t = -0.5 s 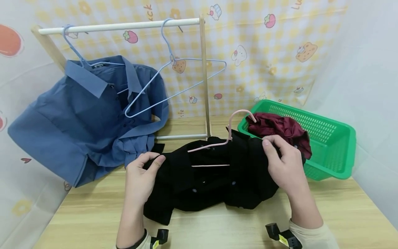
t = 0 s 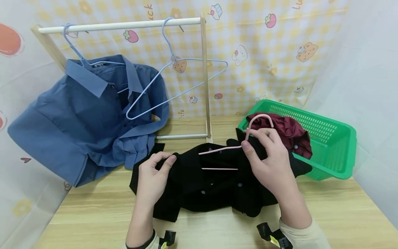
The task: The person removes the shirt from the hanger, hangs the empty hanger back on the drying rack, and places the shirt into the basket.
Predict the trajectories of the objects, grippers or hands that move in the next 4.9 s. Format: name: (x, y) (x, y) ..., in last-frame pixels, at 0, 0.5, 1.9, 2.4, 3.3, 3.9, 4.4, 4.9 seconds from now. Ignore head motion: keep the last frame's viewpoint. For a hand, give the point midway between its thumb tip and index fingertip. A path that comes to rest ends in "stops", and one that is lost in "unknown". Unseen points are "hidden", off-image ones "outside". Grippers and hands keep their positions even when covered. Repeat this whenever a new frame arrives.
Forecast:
pink hanger: (241, 152) (256, 150) (235, 152) (204, 148) (162, 136) (142, 122) (134, 102) (127, 84)
left hand: (173, 158) (152, 152) (156, 163) (121, 162) (84, 165) (67, 163) unknown
right hand: (243, 140) (260, 140) (245, 145) (263, 142) (238, 162) (232, 171) (216, 97) (203, 79)

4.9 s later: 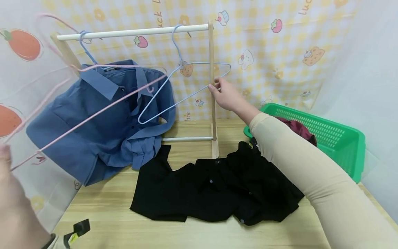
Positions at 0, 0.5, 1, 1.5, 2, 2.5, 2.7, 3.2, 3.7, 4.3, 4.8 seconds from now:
black shirt: (215, 189) (215, 189) (215, 189) (215, 189) (215, 189) (215, 189) (215, 189) (215, 188) (219, 183) (225, 182) (234, 150)
pink hanger: (137, 87) (131, 71) (152, 77) (154, 81) stops
right hand: (209, 83) (208, 89) (208, 89) (208, 89) (217, 80) (246, 159) (261, 177) (258, 179) (239, 180) (227, 185) (246, 153)

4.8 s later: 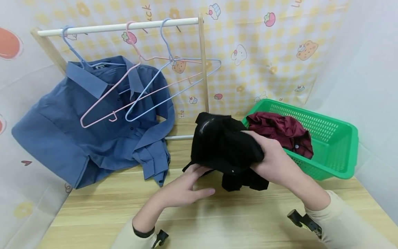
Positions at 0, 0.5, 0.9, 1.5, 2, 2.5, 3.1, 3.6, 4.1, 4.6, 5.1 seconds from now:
black shirt: (227, 149) (218, 191) (219, 195) (217, 190) (214, 184) (213, 184) (215, 187) (215, 188) (220, 179) (278, 87) (283, 117)
right hand: (239, 151) (226, 182) (214, 185) (210, 192) (217, 190) (217, 184) (215, 190) (219, 189) (233, 169) (287, 89) (291, 123)

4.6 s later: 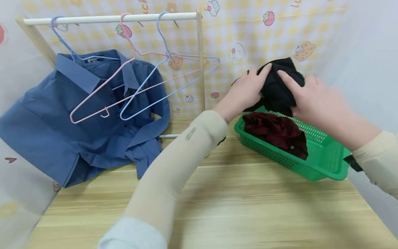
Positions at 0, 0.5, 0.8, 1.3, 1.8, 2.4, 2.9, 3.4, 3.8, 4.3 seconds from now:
black shirt: (277, 87) (280, 117) (281, 115) (277, 115) (273, 115) (280, 120) stops
left hand: (266, 79) (271, 114) (273, 112) unknown
right hand: (285, 90) (287, 124) (294, 114) unknown

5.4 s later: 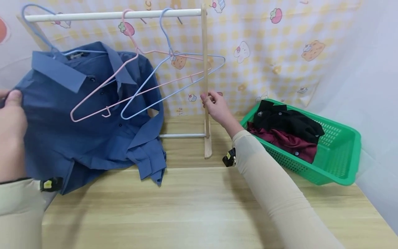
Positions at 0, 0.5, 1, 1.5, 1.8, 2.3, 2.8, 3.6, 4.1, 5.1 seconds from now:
blue collared shirt: (84, 119) (90, 145) (94, 157) (98, 164) (101, 166) (118, 173) (166, 173) (201, 173) (199, 177) (198, 176)
blue hanger: (60, 57) (66, 101) (74, 138) (94, 152) (102, 156) (133, 157) (179, 150) (211, 144) (204, 149) (224, 150)
left hand: (6, 91) (18, 139) (12, 168) (32, 179) (33, 180) (54, 174) (109, 163) (152, 154) (147, 157) (158, 163)
right hand: (199, 96) (200, 97) (199, 96) (199, 97) (202, 118) (176, 165) (223, 158) (271, 162) (271, 164) (256, 156)

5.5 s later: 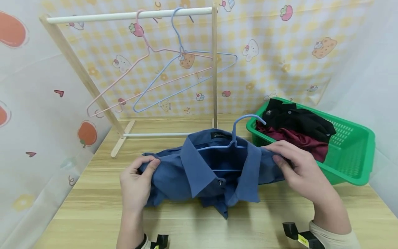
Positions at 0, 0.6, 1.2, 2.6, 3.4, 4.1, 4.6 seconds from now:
blue hanger: (233, 148) (238, 146) (229, 143) (217, 138) (223, 142) (234, 143) (230, 144)
left hand: (154, 159) (154, 160) (140, 159) (135, 157) (134, 156) (147, 156) (139, 157)
right hand: (267, 154) (270, 153) (272, 153) (276, 156) (266, 156) (267, 145) (265, 146)

